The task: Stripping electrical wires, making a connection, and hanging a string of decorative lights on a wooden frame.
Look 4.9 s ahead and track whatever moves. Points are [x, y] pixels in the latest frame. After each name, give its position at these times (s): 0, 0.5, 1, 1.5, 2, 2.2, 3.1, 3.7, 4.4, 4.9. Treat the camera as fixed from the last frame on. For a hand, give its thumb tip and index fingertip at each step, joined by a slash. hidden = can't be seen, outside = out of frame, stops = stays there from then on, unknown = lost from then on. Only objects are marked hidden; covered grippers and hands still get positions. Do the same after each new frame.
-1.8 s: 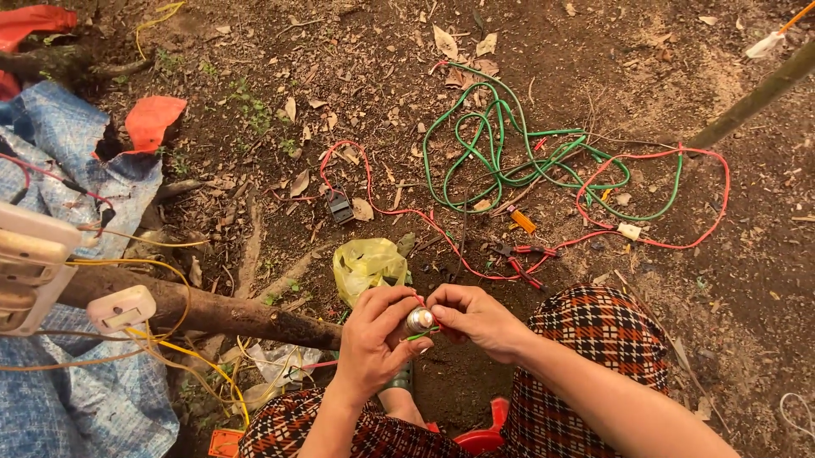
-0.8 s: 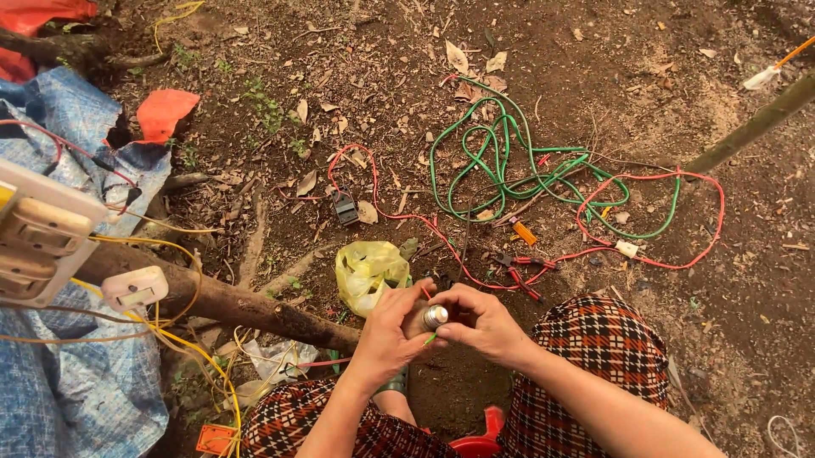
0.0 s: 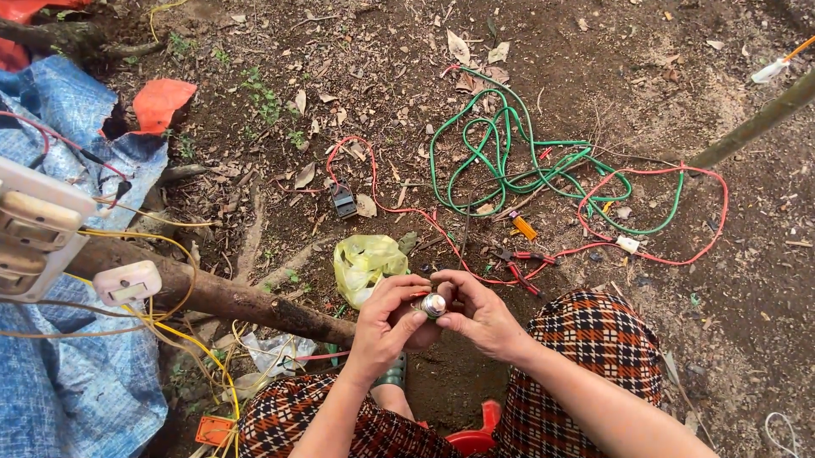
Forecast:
light bulb with metal screw base: [429, 313] [430, 315] [430, 319] [428, 320] [431, 350] [434, 366] [438, 337] [433, 328] [431, 331] [448, 308]
red and black twin wire: [325, 356] [324, 353] [323, 351] [324, 349] [320, 353] [322, 355] [326, 363] [328, 365] [330, 365] [356, 353]
left hand: [423, 313]/[428, 292] [429, 318]/[431, 290] [429, 321]/[432, 304] [438, 313]/[433, 293] [446, 358]/[442, 332] [446, 381]/[440, 354] [451, 348]/[447, 333] [445, 341]/[440, 326] [442, 338]/[436, 331] [444, 314]/[441, 312]
right hand: [436, 321]/[432, 280] [436, 321]/[426, 298] [432, 326]/[425, 302] [438, 316]/[432, 290] [452, 341]/[437, 321] [451, 352]/[436, 349] [458, 341]/[475, 335] [450, 335]/[457, 332] [449, 341]/[463, 333] [457, 301]/[465, 306]

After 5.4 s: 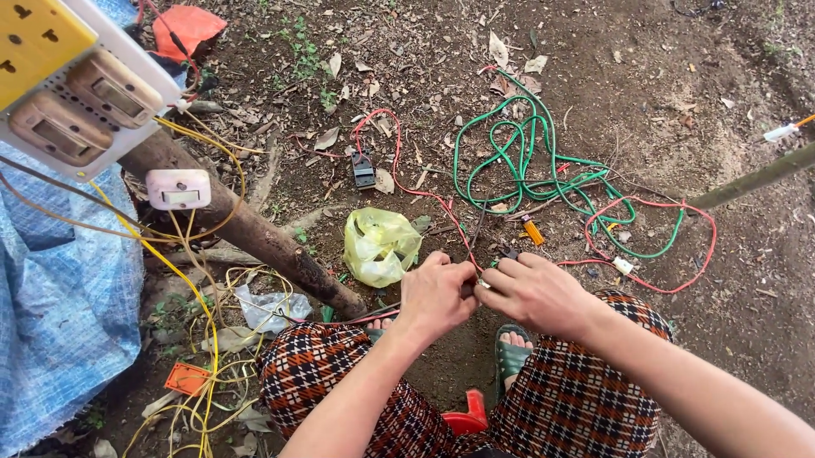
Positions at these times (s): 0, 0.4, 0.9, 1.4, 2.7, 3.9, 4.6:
light bulb with metal screw base: [475, 286] [474, 287] [471, 273] [470, 280] [471, 267] [467, 277] [470, 277]
red and black twin wire: [376, 314] [377, 317] [378, 314] [377, 314] [370, 319] [363, 324] [460, 311]
left hand: [468, 298]/[465, 291] [471, 289]/[464, 287] [465, 283]/[463, 273] [466, 284]/[462, 281] [467, 269]/[465, 265] [482, 284]/[471, 261] [474, 279]/[474, 251]
right hand: [498, 292]/[485, 293] [490, 283]/[491, 284] [481, 290]/[478, 280] [488, 292]/[488, 291] [483, 275]/[488, 278] [487, 270]/[477, 256] [495, 266]/[484, 258]

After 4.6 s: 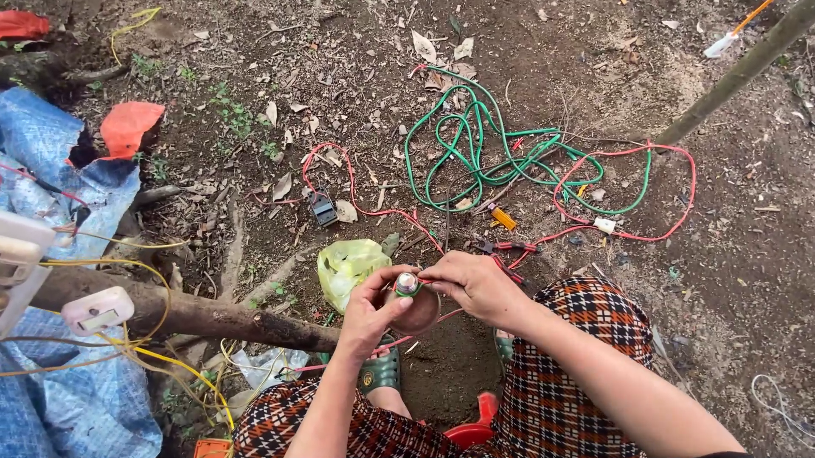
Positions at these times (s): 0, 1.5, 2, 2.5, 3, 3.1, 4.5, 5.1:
light bulb with metal screw base: [410, 300] [387, 277] [384, 278] [384, 281] [388, 274] [387, 272] [388, 284] [383, 281]
red and black twin wire: [407, 337] [395, 330] [397, 333] [397, 333] [403, 332] [404, 330] [312, 364] [312, 363]
left hand: [414, 301]/[411, 271] [371, 281]/[375, 278] [368, 281]/[366, 279] [385, 288]/[371, 278] [382, 286]/[377, 276] [383, 287]/[374, 270] [412, 296]/[398, 267] [410, 289]/[397, 269]
right hand: [430, 283]/[419, 277] [392, 284]/[389, 275] [394, 292]/[388, 275] [393, 293]/[391, 275] [396, 282]/[398, 279] [398, 279]/[396, 271] [418, 277]/[409, 266] [407, 282]/[402, 278]

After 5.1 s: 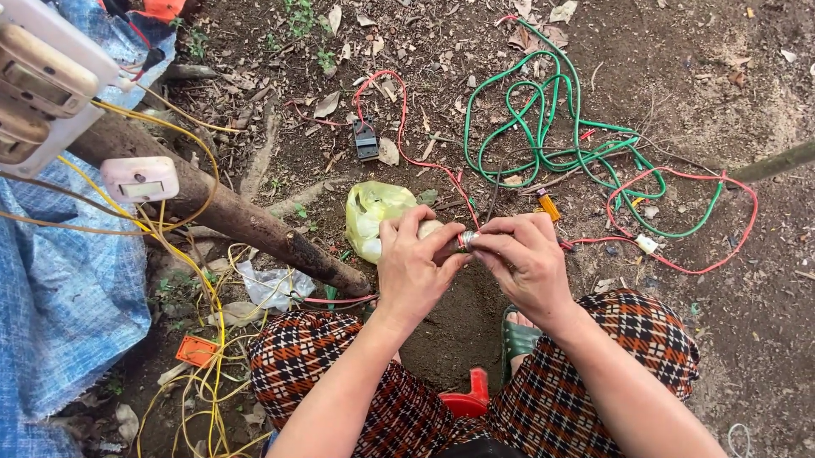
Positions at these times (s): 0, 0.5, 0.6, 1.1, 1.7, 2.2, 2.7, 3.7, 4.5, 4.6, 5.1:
light bulb with metal screw base: [446, 238] [436, 234] [440, 232] [464, 246] [452, 255] [440, 234] [439, 229] [442, 254] [457, 260] stops
red-handled pliers: [548, 241] [548, 241] [548, 241] [548, 241] [548, 241] [531, 247] [532, 234] [564, 303] [530, 276] stops
red and black twin wire: [350, 300] [483, 230] [491, 225] [494, 196] [476, 184] [460, 167] [441, 164] [420, 199] [418, 195] stops
left hand: [470, 254]/[461, 229] [466, 242]/[443, 216] [471, 239]/[444, 215] [466, 248]/[439, 201] [471, 280]/[447, 219] [464, 258]/[420, 198] [464, 257]/[426, 188] [464, 283]/[442, 211] [466, 288]/[456, 222] stops
right hand: [475, 247]/[472, 242] [503, 245]/[510, 211] [480, 253]/[514, 205] [449, 275]/[474, 216] [458, 282]/[457, 231] [525, 271]/[537, 268] [549, 256]/[539, 257] [547, 340]/[536, 317] [563, 319]/[559, 292] [564, 314]/[558, 290] [556, 315]/[559, 292]

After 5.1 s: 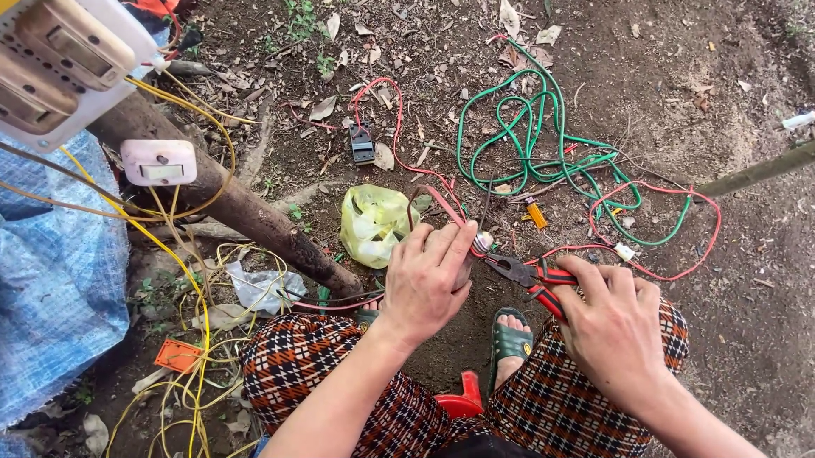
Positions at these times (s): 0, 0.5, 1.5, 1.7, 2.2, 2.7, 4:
light bulb with metal screw base: [470, 256] [478, 256] [469, 247] [470, 246] [472, 246] [461, 254] [469, 286]
red-handled pliers: [532, 277] [529, 302] [527, 280] [524, 280] [512, 302] [534, 289] [536, 342]
red and black twin wire: [429, 191] [432, 192] [419, 191] [416, 190] [418, 190] [423, 192] [470, 221]
left hand: [468, 282]/[471, 221] [469, 271]/[476, 229] [459, 261]/[465, 219] [460, 264]/[464, 220] [468, 263]/[466, 224] [467, 273]/[457, 218] [489, 305]/[487, 251]
right hand: [558, 311]/[561, 289] [530, 339]/[536, 344] [551, 297]/[553, 288] [550, 293]/[550, 286] [507, 343]/[496, 325] [534, 322]/[548, 301] [539, 397]/[511, 359]

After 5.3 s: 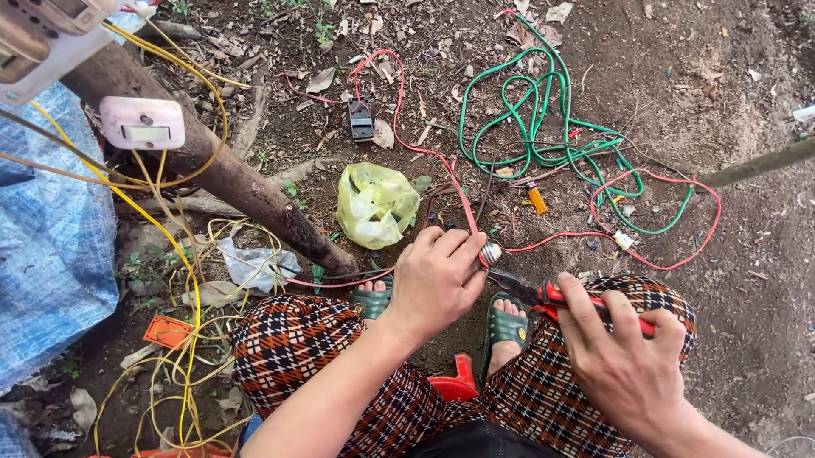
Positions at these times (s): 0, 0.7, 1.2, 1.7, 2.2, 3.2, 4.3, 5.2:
light bulb with metal screw base: [481, 260] [485, 264] [475, 271] [479, 278] [485, 290] [494, 304] [502, 284] [496, 276]
red-handled pliers: [545, 296] [536, 298] [535, 318] [534, 328] [531, 343] [534, 350] [533, 354] [523, 342]
red and black twin wire: [456, 190] [456, 189] [488, 211] [500, 212] [511, 228] [521, 236] [495, 205] [482, 193]
left hand: [482, 268]/[481, 234] [480, 276]/[481, 243] [484, 276]/[494, 236] [491, 278]/[501, 240] [491, 294]/[514, 257] [502, 293]/[522, 265] [503, 292]/[516, 255] [494, 294]/[505, 249]
right hand: [572, 315]/[560, 290] [563, 317]/[571, 314] [538, 369]/[516, 329] [538, 376]/[511, 344] [549, 392]/[514, 366] [537, 403]/[514, 358] [550, 405]/[513, 368] [518, 386]/[511, 381]

